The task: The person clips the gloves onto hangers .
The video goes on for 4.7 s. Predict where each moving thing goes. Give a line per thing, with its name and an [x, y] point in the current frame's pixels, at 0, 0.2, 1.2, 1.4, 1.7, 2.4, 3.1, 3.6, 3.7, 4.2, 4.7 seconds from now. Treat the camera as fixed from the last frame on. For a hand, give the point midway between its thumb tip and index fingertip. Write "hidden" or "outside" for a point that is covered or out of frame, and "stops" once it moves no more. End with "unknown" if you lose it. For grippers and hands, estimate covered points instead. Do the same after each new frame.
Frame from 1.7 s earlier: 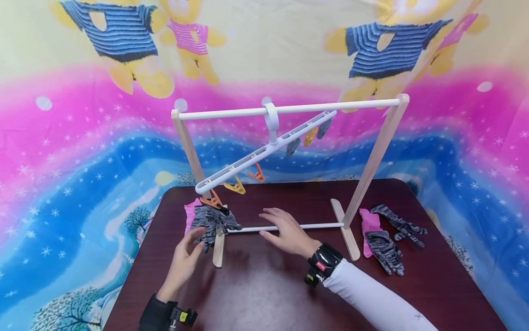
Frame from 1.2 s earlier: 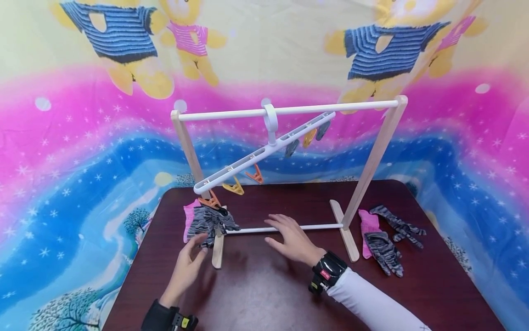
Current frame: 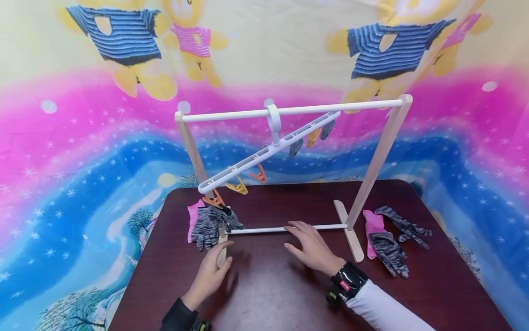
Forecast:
grey mottled knit glove: [388, 253] [388, 253] [388, 253] [388, 253] [388, 253] [388, 253] [388, 253] [388, 253] [388, 253] [386, 241] [384, 242]
left hand: [233, 251] [236, 252] [251, 251] [256, 251] [261, 252] [269, 251] [284, 248] [290, 254] [290, 254] [291, 256] [293, 262]
right hand: [287, 237] [292, 237] [316, 235] [323, 236] [333, 240] [349, 240] [365, 236] [380, 236] [381, 237] [385, 242] [385, 243]

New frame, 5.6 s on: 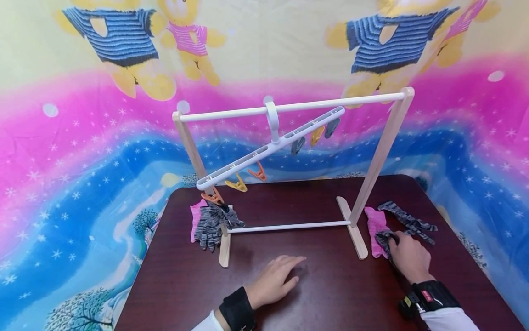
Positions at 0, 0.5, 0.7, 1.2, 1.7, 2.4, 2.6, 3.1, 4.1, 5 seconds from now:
grey mottled knit glove: [386, 243] [390, 247] [389, 246] [383, 243] [376, 235] [364, 230] [357, 229] [345, 231] [335, 229] [325, 225]
left hand: [305, 269] [305, 270] [304, 270] [303, 271] [303, 266] [299, 254] [296, 248] [293, 238] [287, 230] [276, 222]
right hand: [397, 238] [403, 235] [404, 234] [402, 224] [400, 218] [387, 215] [381, 215] [367, 216] [356, 215] [344, 210]

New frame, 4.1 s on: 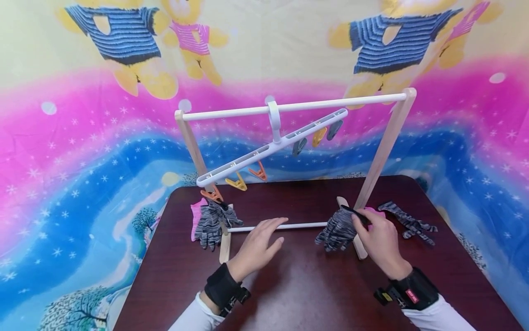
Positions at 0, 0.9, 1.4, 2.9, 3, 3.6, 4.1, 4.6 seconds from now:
grey mottled knit glove: [338, 229] [327, 225] [320, 225] [314, 224] stops
left hand: [288, 230] [277, 222] [268, 214] [238, 189] [237, 188] [235, 177] [242, 174] [241, 169]
right hand: [357, 215] [346, 210] [339, 209] [332, 208] stops

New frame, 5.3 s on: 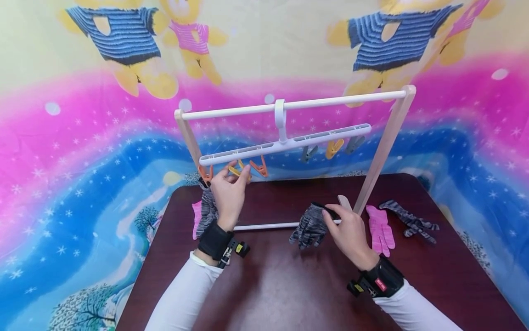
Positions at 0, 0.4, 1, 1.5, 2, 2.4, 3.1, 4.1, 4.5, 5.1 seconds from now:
grey mottled knit glove: [310, 226] [309, 226] [305, 227] [298, 225] [286, 223] [280, 222] [267, 220] [253, 217] [249, 215] [249, 210]
right hand: [327, 209] [327, 210] [321, 210] [311, 208] [296, 205] [286, 202] [270, 197] [256, 193] [255, 189] [255, 187]

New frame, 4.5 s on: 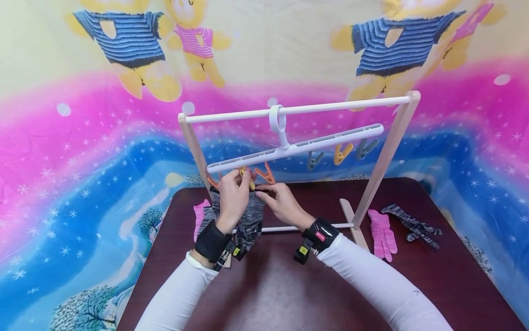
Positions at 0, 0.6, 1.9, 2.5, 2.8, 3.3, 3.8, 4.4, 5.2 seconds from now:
grey mottled knit glove: [251, 217] [251, 213] [254, 211] [253, 211] [253, 211] [252, 210] [253, 211] [256, 212] [252, 199]
left hand: [254, 172] [254, 173] [253, 174] [253, 176] [253, 175] [253, 175] [255, 180] [259, 189] [258, 193]

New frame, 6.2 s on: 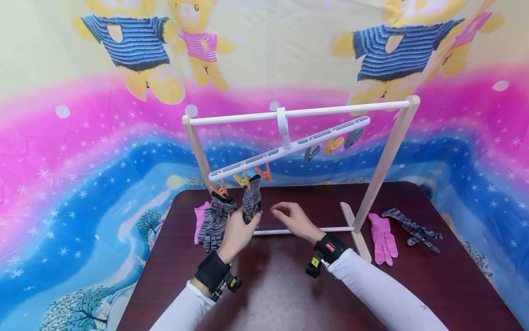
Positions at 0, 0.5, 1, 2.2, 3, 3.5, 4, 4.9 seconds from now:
left hand: [259, 215] [254, 215] [254, 220] [256, 239] [245, 242] [237, 242] [229, 237] [223, 231]
right hand: [273, 212] [279, 218] [282, 227] [289, 238] [284, 244] [276, 250] [266, 252] [250, 259]

